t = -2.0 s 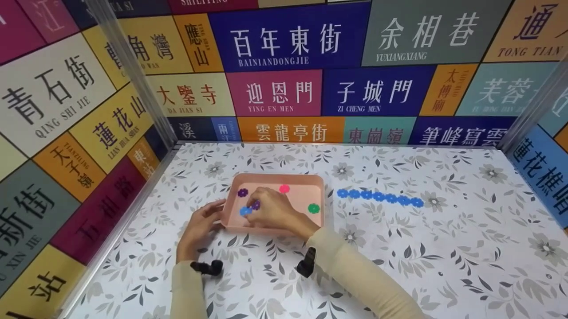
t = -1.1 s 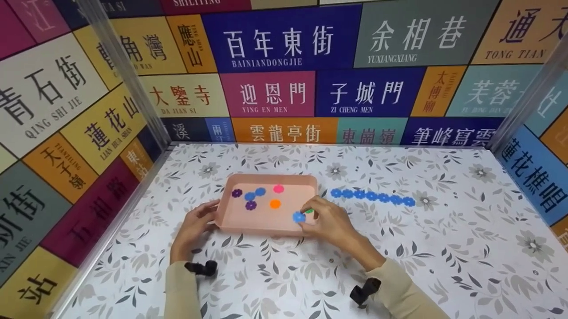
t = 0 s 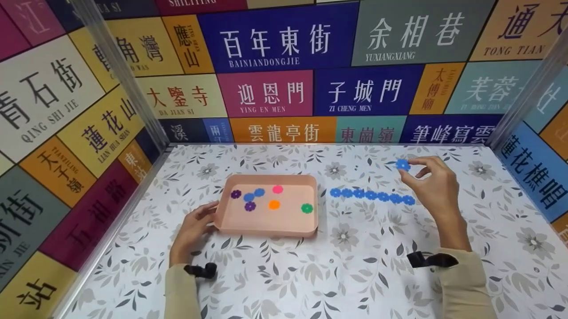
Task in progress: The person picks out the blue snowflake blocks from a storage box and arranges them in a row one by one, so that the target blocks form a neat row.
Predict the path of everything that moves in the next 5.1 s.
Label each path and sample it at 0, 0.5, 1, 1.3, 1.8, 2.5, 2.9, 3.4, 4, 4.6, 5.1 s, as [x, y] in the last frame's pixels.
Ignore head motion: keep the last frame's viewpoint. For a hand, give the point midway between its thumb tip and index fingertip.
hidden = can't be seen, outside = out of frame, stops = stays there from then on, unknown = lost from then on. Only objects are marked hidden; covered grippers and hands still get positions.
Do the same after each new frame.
blue snowflake block: [403, 165] [425, 173] [423, 191] [422, 196] [422, 200] stops
right hand: [409, 162] [432, 170] [429, 187] [428, 193] [426, 197] [426, 191] [416, 174] [384, 168] [340, 172] [297, 177] [278, 180]

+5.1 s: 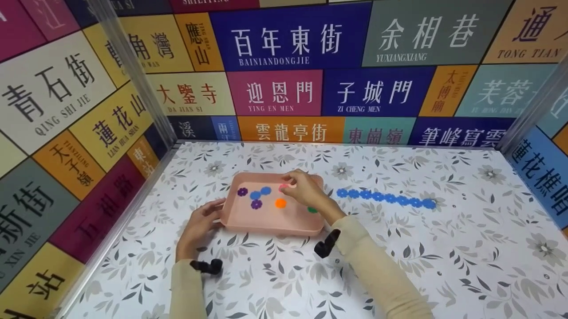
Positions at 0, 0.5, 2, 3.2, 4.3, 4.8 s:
blue snowflake block: [265, 191] [265, 191] [265, 191] [267, 192] [276, 188] [290, 186]
right hand: [286, 179] [274, 181] [273, 191] [275, 192] [281, 187] [297, 183]

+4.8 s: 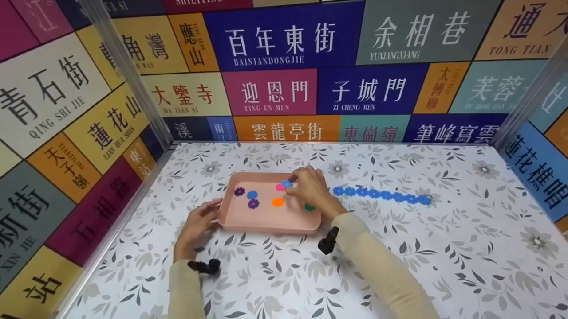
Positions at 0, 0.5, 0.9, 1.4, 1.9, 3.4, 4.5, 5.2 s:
blue snowflake block: [287, 184] [313, 184] [334, 183] [365, 181] [396, 175] [437, 200] stops
right hand: [293, 182] [318, 181] [339, 180] [371, 179] [402, 174] [443, 198] [441, 197] [435, 174]

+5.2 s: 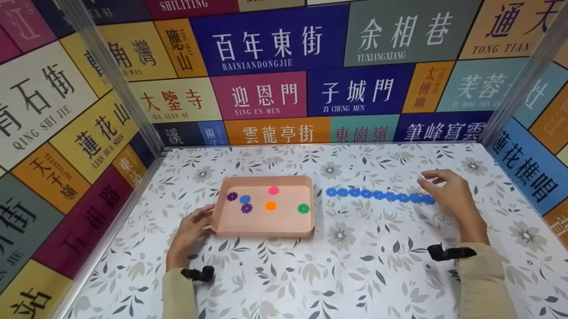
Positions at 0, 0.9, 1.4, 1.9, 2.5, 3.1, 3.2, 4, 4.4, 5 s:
right hand: [425, 172] [371, 175] [335, 183] [295, 184] [265, 187] [254, 189] [252, 190] [251, 192] stops

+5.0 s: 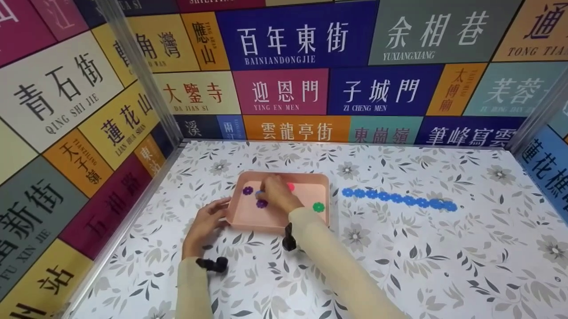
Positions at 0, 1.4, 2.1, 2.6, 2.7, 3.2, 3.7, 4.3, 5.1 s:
blue snowflake block: [259, 195] [261, 194] [266, 189] [279, 191] [283, 191] [308, 194] [337, 190] [383, 175] [452, 176]
right hand: [264, 190] [266, 192] [271, 187] [284, 188] [288, 188] [313, 191] [343, 188] [388, 173] [458, 172]

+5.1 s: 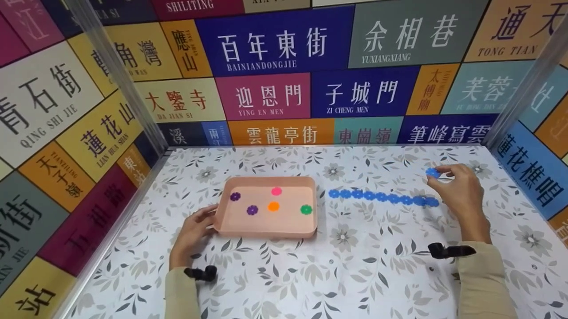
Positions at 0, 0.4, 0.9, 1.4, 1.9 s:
blue snowflake block: [432, 173] [442, 184] [445, 198] stops
right hand: [437, 169] [446, 180] [447, 193] stops

